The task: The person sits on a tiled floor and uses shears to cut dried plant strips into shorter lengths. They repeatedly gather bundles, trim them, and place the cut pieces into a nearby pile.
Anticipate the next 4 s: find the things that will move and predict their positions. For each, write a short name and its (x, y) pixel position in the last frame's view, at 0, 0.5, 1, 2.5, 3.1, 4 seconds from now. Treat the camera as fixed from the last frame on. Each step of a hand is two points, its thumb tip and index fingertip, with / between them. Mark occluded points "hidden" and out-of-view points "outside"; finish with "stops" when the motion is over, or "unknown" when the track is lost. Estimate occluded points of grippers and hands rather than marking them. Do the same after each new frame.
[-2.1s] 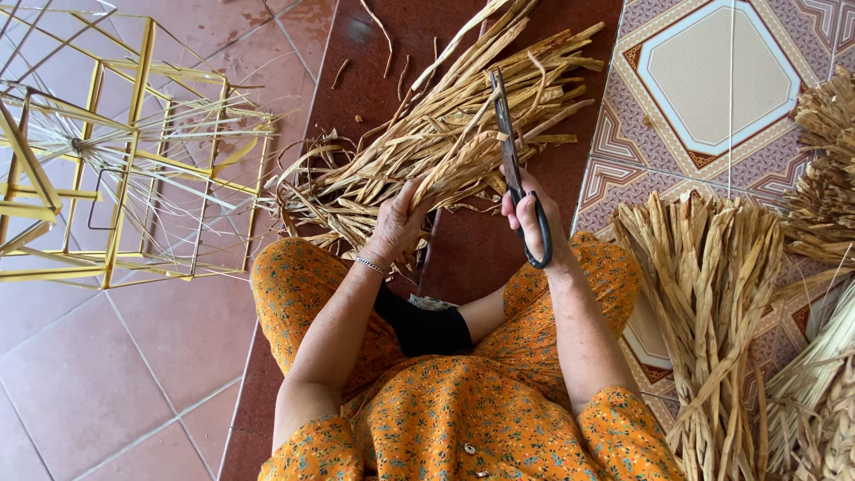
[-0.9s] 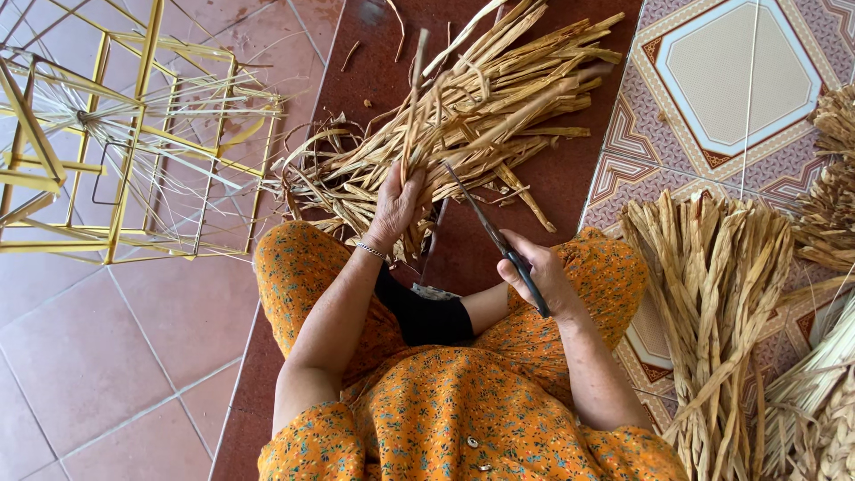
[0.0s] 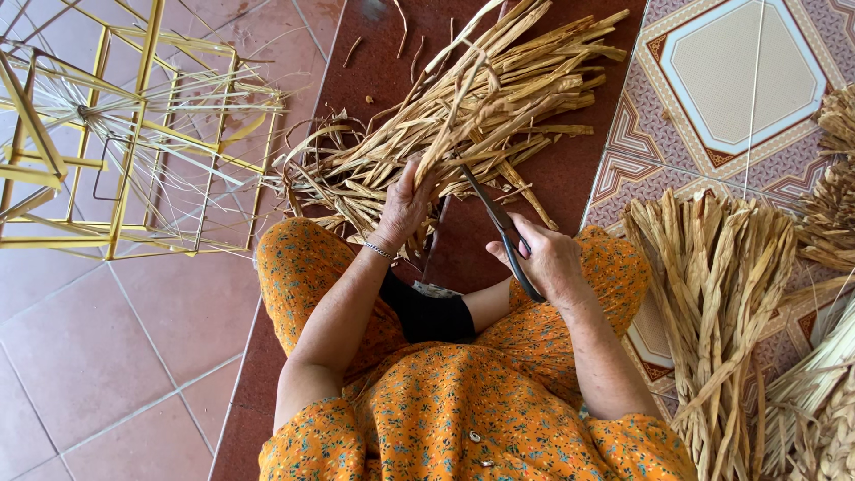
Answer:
black-handled metal shears: (505, 230) (497, 220) (519, 231) (518, 184) (545, 178) (563, 169)
bunch of dried plant strips: (436, 147) (429, 144) (420, 147) (434, 165) (414, 155) (396, 155)
left hand: (434, 176)/(436, 158) (429, 171)/(435, 162) (415, 167)/(427, 161) (423, 186)/(432, 182) (410, 173)/(420, 173) (399, 174)/(401, 172)
right hand: (489, 246)/(509, 215) (491, 234)/(495, 219) (541, 260)/(506, 223) (545, 196)/(503, 194) (556, 201)/(524, 185) (573, 184)/(543, 174)

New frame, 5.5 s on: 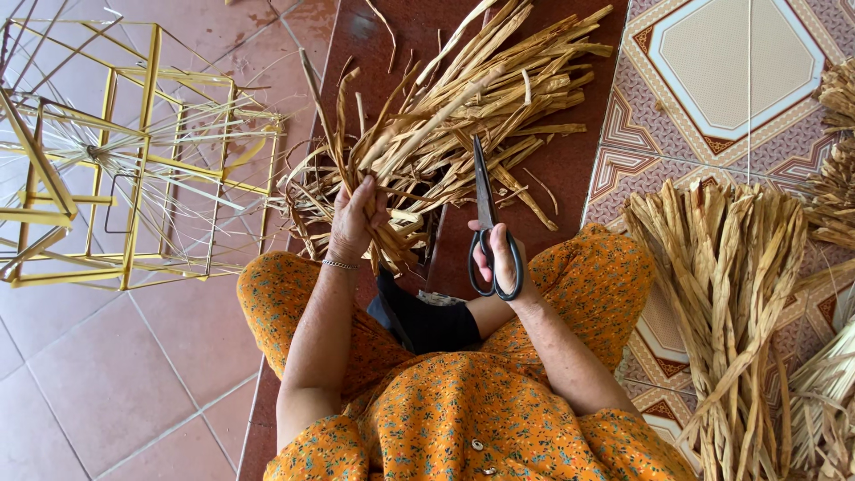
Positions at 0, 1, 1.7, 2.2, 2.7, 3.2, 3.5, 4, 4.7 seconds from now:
black-handled metal shears: (486, 218) (457, 210) (480, 189) (468, 192) (475, 181) (455, 241) (463, 211) (504, 181) (485, 164)
bunch of dried plant strips: (363, 167) (367, 187) (363, 186) (351, 193) (336, 187) (326, 176) (340, 176) (349, 171) (518, 203)
left hand: (369, 179)/(372, 186) (378, 198)/(384, 200) (372, 200)/(378, 201) (365, 206)/(373, 208) (347, 197)/(354, 201) (332, 181)/(341, 186) (345, 182)/(353, 189) (370, 176)/(372, 166) (516, 232)/(496, 184)
right hand: (502, 226)/(469, 227) (505, 206)/(438, 226) (496, 200)/(460, 209) (500, 179)/(449, 207) (492, 178)/(460, 191) (475, 250)/(446, 241) (471, 220)/(449, 216) (488, 201)/(506, 187) (465, 204)/(452, 179)

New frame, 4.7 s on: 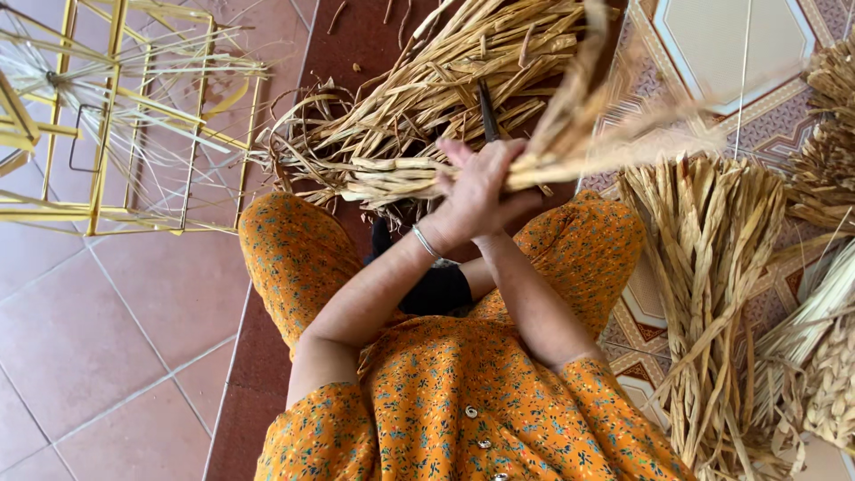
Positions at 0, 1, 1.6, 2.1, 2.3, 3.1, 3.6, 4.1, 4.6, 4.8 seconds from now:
black-handled metal shears: (490, 127) (499, 139) (499, 139) (499, 139) (499, 139) (577, 119) (604, 120) (583, 116) stops
bunch of dried plant strips: (528, 167) (558, 264) (712, 335) hidden hidden hidden hidden hidden hidden hidden
small bunch of dried plant strips: hidden hidden hidden hidden hidden (442, 130) (422, 136) (402, 118) (489, 159) (498, 147)
left hand: (523, 198)/(507, 146) (474, 165)/(481, 166) (625, 191)/(624, 179) (400, 122)/(400, 117) (426, 139)/(426, 124) (429, 141)/(431, 138) (423, 147)/(401, 159) (389, 136)/(392, 133) (465, 219)/(456, 182) (472, 210)/(463, 163)
right hand: (471, 166)/(458, 139) (597, 282)/(586, 270) (746, 370)/(727, 353) (640, 276)/(629, 271) (533, 198)/(542, 185) (565, 144)/(582, 133) (586, 131)/(607, 128) (557, 157)/(580, 138) (500, 148)/(487, 135) (481, 163)/(480, 151)

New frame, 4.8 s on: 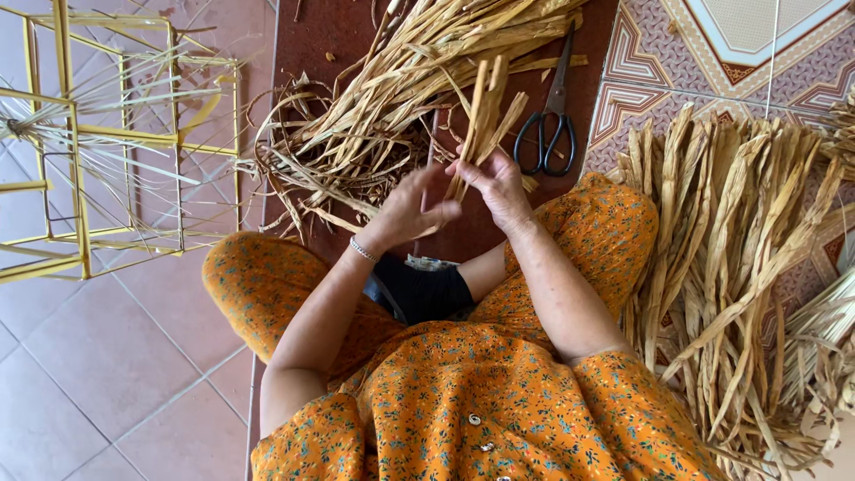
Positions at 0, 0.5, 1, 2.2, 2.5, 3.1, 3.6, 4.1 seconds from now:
black-handled metal shears: (556, 102) (556, 102) (556, 102) (556, 102) (556, 102) (556, 102) (554, 104) (541, 130)
small bunch of dried plant strips: (476, 147) (442, 153) (436, 160) (406, 146) (417, 147) (465, 170) (373, 207) (382, 137)
left hand: (457, 213)/(443, 166) (435, 145)/(438, 142) (435, 152)/(435, 138) (416, 144)/(420, 135) (431, 154)/(435, 152) (459, 176)/(460, 152) (385, 214)/(395, 192) (401, 141)/(400, 131)
right hand: (459, 166)/(458, 152) (448, 182)/(443, 171) (443, 184)/(438, 174) (483, 169)/(496, 154) (490, 165)/(502, 164) (490, 152)/(486, 153) (534, 157)/(560, 132) (544, 139)/(536, 147)

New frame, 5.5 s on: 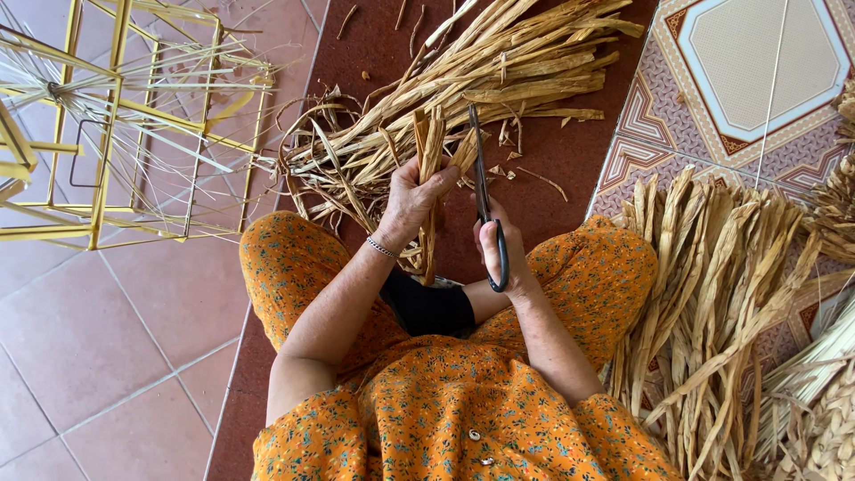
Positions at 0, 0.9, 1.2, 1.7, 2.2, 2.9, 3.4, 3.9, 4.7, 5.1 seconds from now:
black-handled metal shears: (484, 200) (483, 206) (488, 204) (485, 208) (483, 208) (503, 198) (490, 205) (488, 210) (490, 204) (493, 201)
small bunch of dried plant strips: (433, 163) (440, 161) (430, 162) (436, 167) (434, 167) (449, 171) (444, 164) (449, 180) (439, 173) (440, 173)
left hand: (452, 172)/(452, 168) (438, 159)/(458, 159) (451, 173)/(448, 161) (461, 182)/(449, 156) (456, 182)/(453, 178) (471, 199)/(449, 147) (454, 172)/(458, 173) (469, 211)/(463, 159) (462, 181)/(463, 172) (464, 182)/(468, 177)
right hand: (488, 223)/(476, 196) (490, 231)/(474, 199) (498, 231)/(478, 200) (489, 231)/(476, 203) (489, 230)/(478, 202) (504, 218)/(487, 205) (501, 234)/(483, 201) (493, 237)/(483, 202) (504, 233)/(482, 193) (495, 227)/(486, 200)

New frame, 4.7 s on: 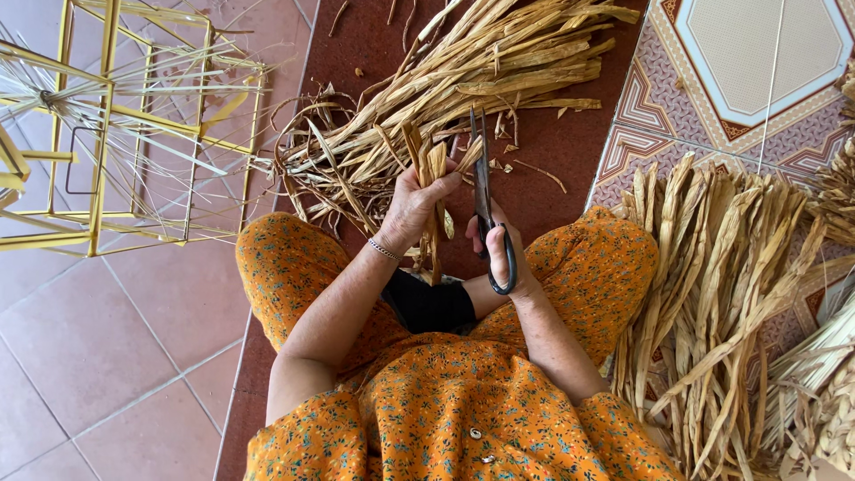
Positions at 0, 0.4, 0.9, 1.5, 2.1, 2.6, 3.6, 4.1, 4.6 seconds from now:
black-handled metal shears: (484, 200) (487, 198) (484, 203) (505, 191) (482, 204) (491, 201) (482, 203) stops
small bunch of dried plant strips: (433, 171) (433, 171) (430, 171) (434, 168) (449, 161) (442, 165) stops
left hand: (456, 178)/(456, 169) (458, 179)/(462, 174) (452, 174)/(457, 170) (453, 177)/(450, 166) (447, 180)/(427, 129) (451, 177)/(452, 165) (453, 177)/(457, 174) (452, 175)/(450, 180) (450, 176)/(447, 183)
right hand: (499, 230)/(476, 190) (490, 224)/(480, 197) (497, 232)/(474, 194) (508, 214)/(485, 199) (471, 231)/(488, 192) (493, 228)/(485, 194) (489, 224)/(472, 210) (499, 231)/(476, 199) (500, 224)/(469, 211)

